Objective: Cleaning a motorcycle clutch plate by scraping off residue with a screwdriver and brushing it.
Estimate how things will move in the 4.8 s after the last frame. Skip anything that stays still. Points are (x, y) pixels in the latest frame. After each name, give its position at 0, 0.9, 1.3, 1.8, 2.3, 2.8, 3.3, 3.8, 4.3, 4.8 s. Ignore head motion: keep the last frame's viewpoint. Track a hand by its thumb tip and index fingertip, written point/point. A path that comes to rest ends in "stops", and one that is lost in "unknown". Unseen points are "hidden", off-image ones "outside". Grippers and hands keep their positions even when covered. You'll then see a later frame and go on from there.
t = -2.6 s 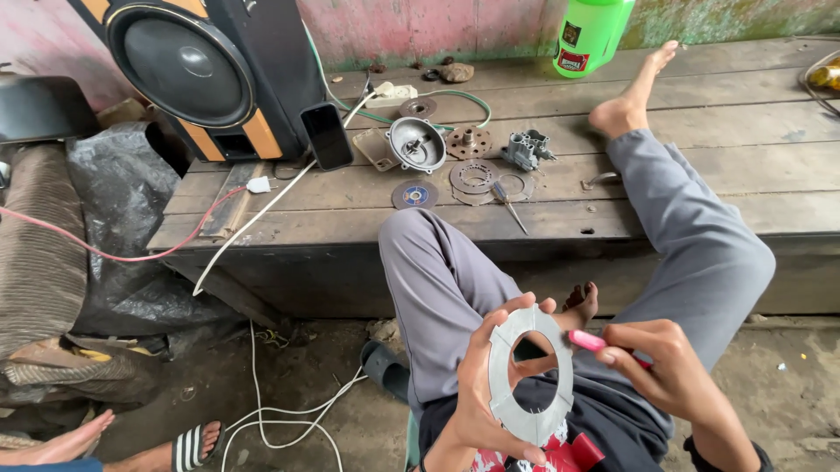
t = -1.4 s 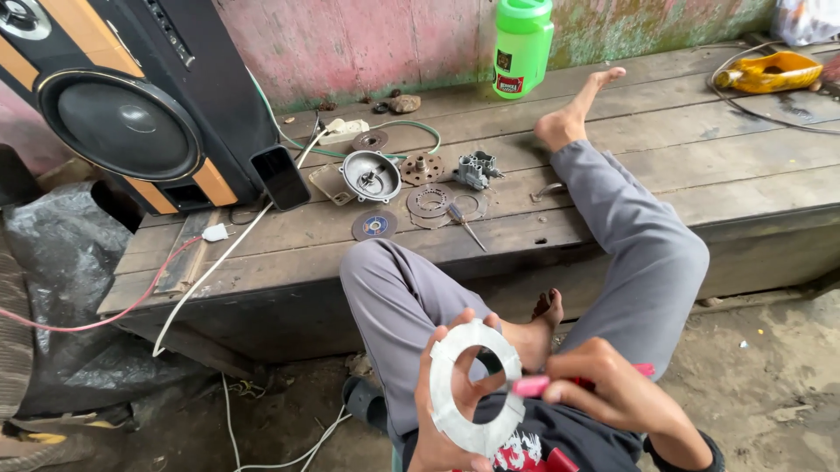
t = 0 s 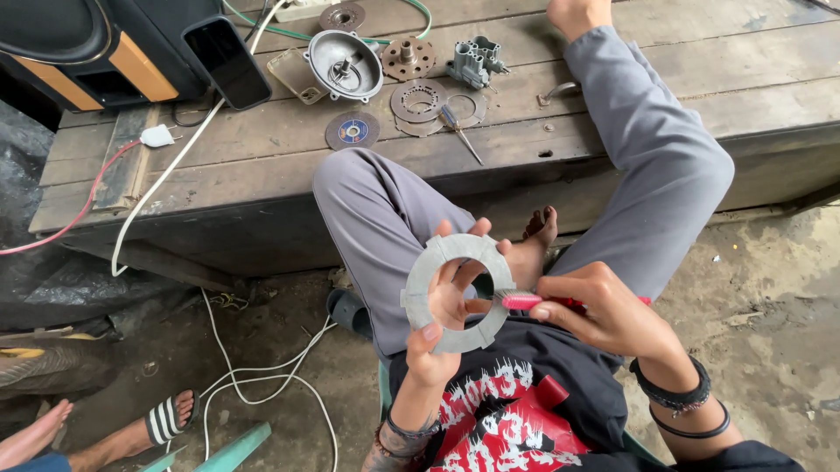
grey ring-shaped clutch plate: (458, 292) (470, 322) (473, 322) (469, 332) (470, 336) (467, 342) (469, 341) (473, 344) (475, 348) (464, 357)
pink toothbrush: (572, 302) (585, 265) (588, 266) (586, 269) (579, 280) (579, 281) (584, 275) (582, 279) (568, 292) (571, 290)
left hand: (441, 328)/(457, 243) (431, 345)/(485, 266) (439, 359)/(477, 271) (435, 369)/(476, 280) (432, 373)/(474, 283) (423, 380)/(467, 290) (430, 382)/(471, 289) (435, 384)/(479, 295) (445, 395)/(489, 300) (419, 402)/(470, 312)
right hand: (532, 312)/(560, 318) (531, 319)/(562, 303) (531, 318)/(563, 302) (528, 329)/(561, 290) (522, 356)/(552, 315) (520, 357)/(552, 317) (524, 344)/(559, 310) (523, 351)/(560, 315) (511, 373)/(544, 337) (517, 367)/(542, 336)

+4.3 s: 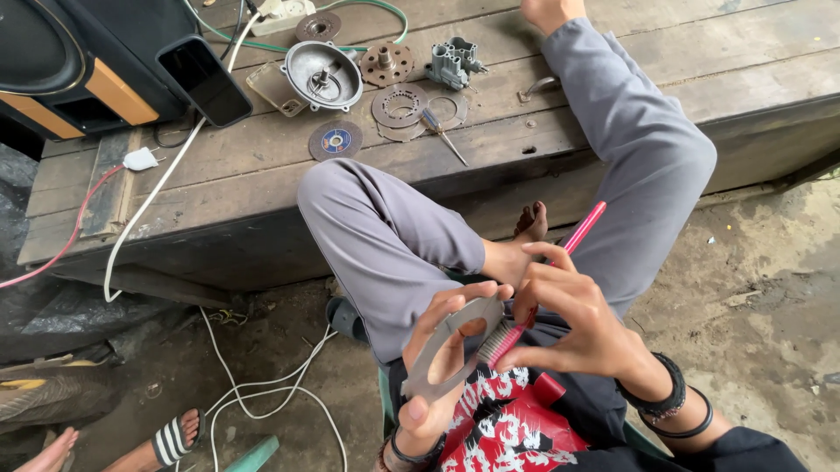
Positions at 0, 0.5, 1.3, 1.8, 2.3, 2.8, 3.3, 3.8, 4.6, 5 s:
grey ring-shaped clutch plate: (453, 347) (441, 358) (470, 334) (456, 339) (460, 335) (472, 343) (483, 345) (481, 351) (477, 345) (484, 339)
pink toothbrush: (547, 283) (551, 281) (547, 276) (558, 261) (567, 263) (566, 276) (579, 268) (595, 258) (598, 253) (583, 261)
left hand: (424, 397)/(465, 297) (398, 406)/(445, 311) (462, 381)/(490, 281) (433, 385)/(471, 287) (435, 374)/(472, 285) (447, 387)/(491, 296) (462, 393)/(507, 302) (456, 405)/(506, 312) (453, 391)/(505, 300) (466, 384)/(509, 295)
right hand: (496, 369)/(526, 330) (501, 363)/(524, 329) (498, 357)/(522, 324) (507, 336)/(537, 305) (513, 340)/(543, 309) (513, 360)/(544, 323) (520, 347)/(548, 315) (528, 327)/(561, 304) (528, 316)/(563, 295) (517, 330)/(550, 303)

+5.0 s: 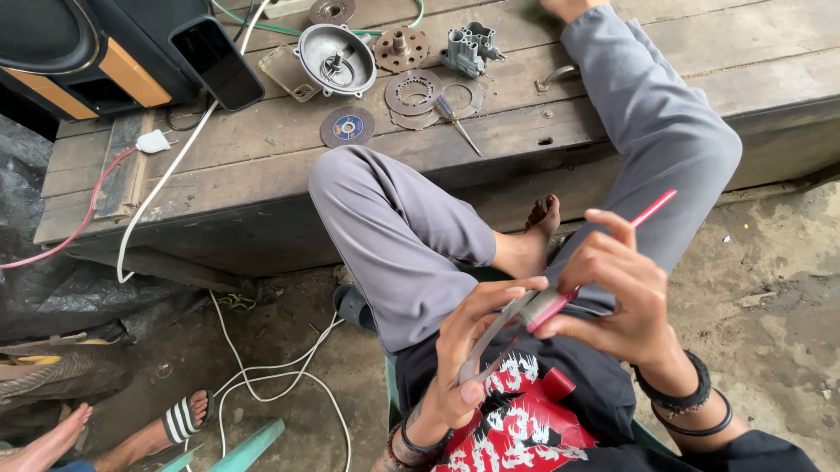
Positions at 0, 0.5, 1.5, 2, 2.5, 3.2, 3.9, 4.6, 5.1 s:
grey ring-shaped clutch plate: (497, 337) (495, 340) (520, 335) (500, 334) (500, 329) (437, 326) (415, 337) (428, 348) (434, 340)
pink toothbrush: (601, 260) (590, 267) (604, 270) (572, 293) (537, 340) (510, 216) (474, 119) stops
blue-handled screwdriver: (457, 125) (457, 125) (457, 125) (457, 125) (457, 125) (457, 125) (457, 125) (459, 135) (516, 185)
left hand: (478, 383)/(524, 293) (472, 385)/(520, 297) (524, 380)/(543, 284) (457, 369)/(524, 278) (506, 392)/(507, 272) (415, 390)/(426, 247) (380, 383)/(409, 253) (391, 392)/(421, 263) (388, 377)/(431, 261)
right hand: (529, 328)/(565, 302) (519, 342)/(558, 316) (528, 339)/(564, 312) (553, 297)/(563, 285) (523, 338)/(524, 333) (512, 208)/(511, 195) (468, 127)/(476, 121) (461, 131)/(448, 129) (492, 151)/(479, 121)

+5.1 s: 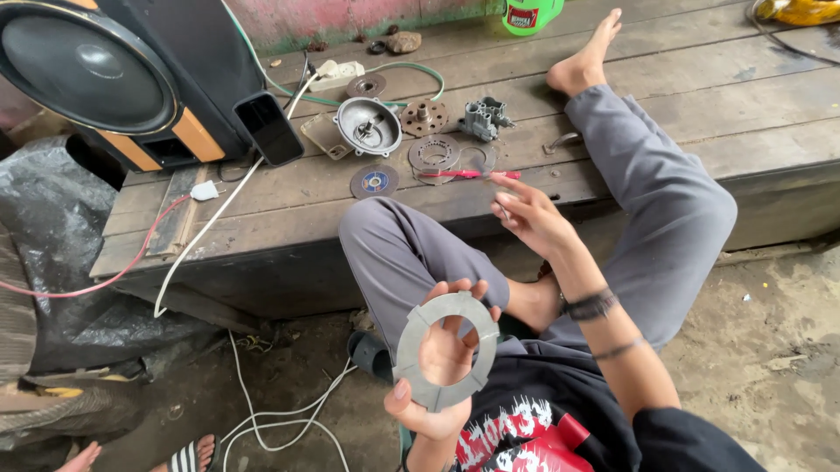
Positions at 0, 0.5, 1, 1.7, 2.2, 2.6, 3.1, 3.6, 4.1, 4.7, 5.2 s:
grey ring-shaped clutch plate: (446, 350) (488, 360) (490, 371) (494, 386) (489, 384) (488, 388) (484, 388) (478, 382) (483, 385) stops
blue-handled screwdriver: (503, 207) (621, 337) (614, 377) (603, 376) (598, 371) (605, 376) (598, 374) (592, 367) (599, 363) (598, 375) (604, 372)
left hand: (405, 379)/(445, 285) (440, 394)/(482, 304) (441, 413)/(490, 325) (495, 387)/(499, 348) (443, 445)/(494, 343) (443, 451)/(500, 351) (445, 450)/(494, 352) (441, 446)/(485, 341) (441, 449)/(487, 347) stops
right hand: (502, 201)/(491, 177) (561, 343)/(579, 347) (544, 361)/(547, 354) (535, 362)/(546, 356) (527, 362)/(541, 357) (539, 360)/(555, 369) (535, 353)/(557, 369) (526, 346)/(546, 362) (532, 344)/(553, 360) (525, 355)/(551, 371) (530, 348)/(553, 365)

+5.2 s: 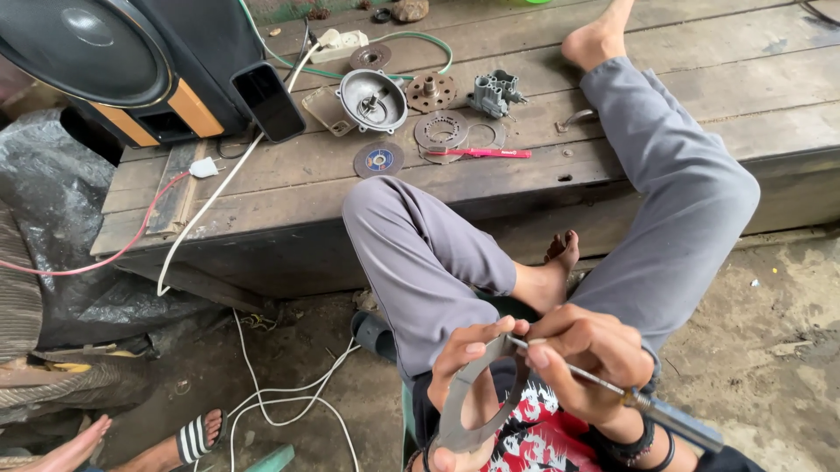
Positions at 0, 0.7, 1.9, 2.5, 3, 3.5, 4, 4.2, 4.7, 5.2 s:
grey ring-shaped clutch plate: (482, 391) (479, 387) (483, 390) (484, 392) (482, 390) (481, 389) (480, 387) (482, 386) (475, 372) (496, 357)
blue-handled screwdriver: (617, 391) (611, 398) (618, 389) (621, 388) (614, 400) (610, 400) (611, 395) (616, 387) (608, 391) (598, 399)
left hand: (438, 450)/(488, 352) (432, 450)/(482, 349) (441, 451)/(488, 347) (437, 453)/(490, 350) (436, 450)/(491, 347) (435, 451)/(488, 347) (434, 449)/(487, 345) (435, 445)/(487, 343) (427, 418)/(477, 326) (453, 373)/(499, 301)
right hand: (532, 346)/(557, 366) (524, 361)/(551, 375) (534, 352)/(558, 369) (538, 347)/(562, 366) (529, 363)/(556, 378) (527, 362)/(548, 373) (527, 358)/(555, 372) (532, 348)/(560, 365) (525, 355)/(546, 368) (523, 361)/(532, 346)

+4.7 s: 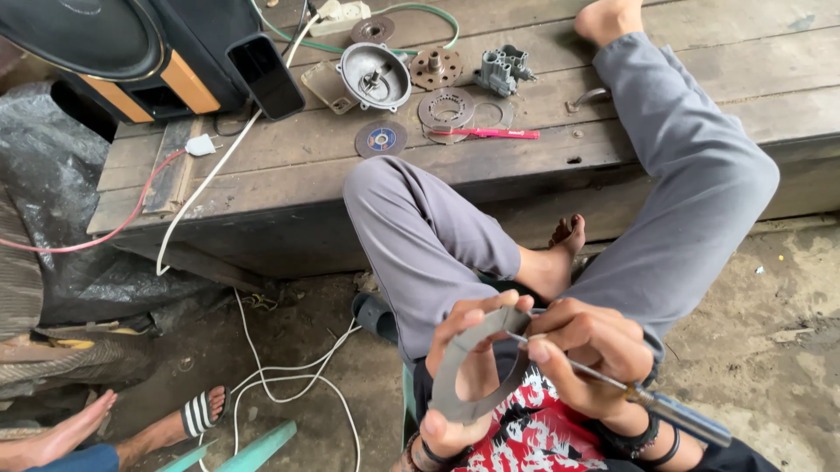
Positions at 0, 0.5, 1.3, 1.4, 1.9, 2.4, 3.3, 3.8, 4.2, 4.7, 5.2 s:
grey ring-shaped clutch plate: (480, 363) (502, 347) (521, 365) (522, 365) (529, 360) (534, 364) stops
blue-handled screwdriver: (618, 384) (607, 392) (680, 375) (680, 379) (677, 379) (687, 386) (685, 385) (681, 386) (687, 396) (677, 395) (685, 396)
left hand: (430, 409)/(483, 315) (457, 363)/(507, 288) (479, 377)/(539, 301) (479, 378)/(541, 299) (527, 388)/(537, 298) (526, 392)/(531, 321) (526, 396)/(528, 328) (523, 396)/(528, 319) (556, 400)/(537, 398) (538, 404)/(532, 383) (527, 397)/(530, 331)
right hand: (532, 345)/(553, 359) (529, 351)/(539, 336) (569, 345)/(558, 337) (567, 343)/(556, 336) (564, 337)/(552, 332) (566, 343)/(553, 338) (568, 341)/(554, 338) (566, 340)/(554, 340) (567, 346)/(553, 344) stops

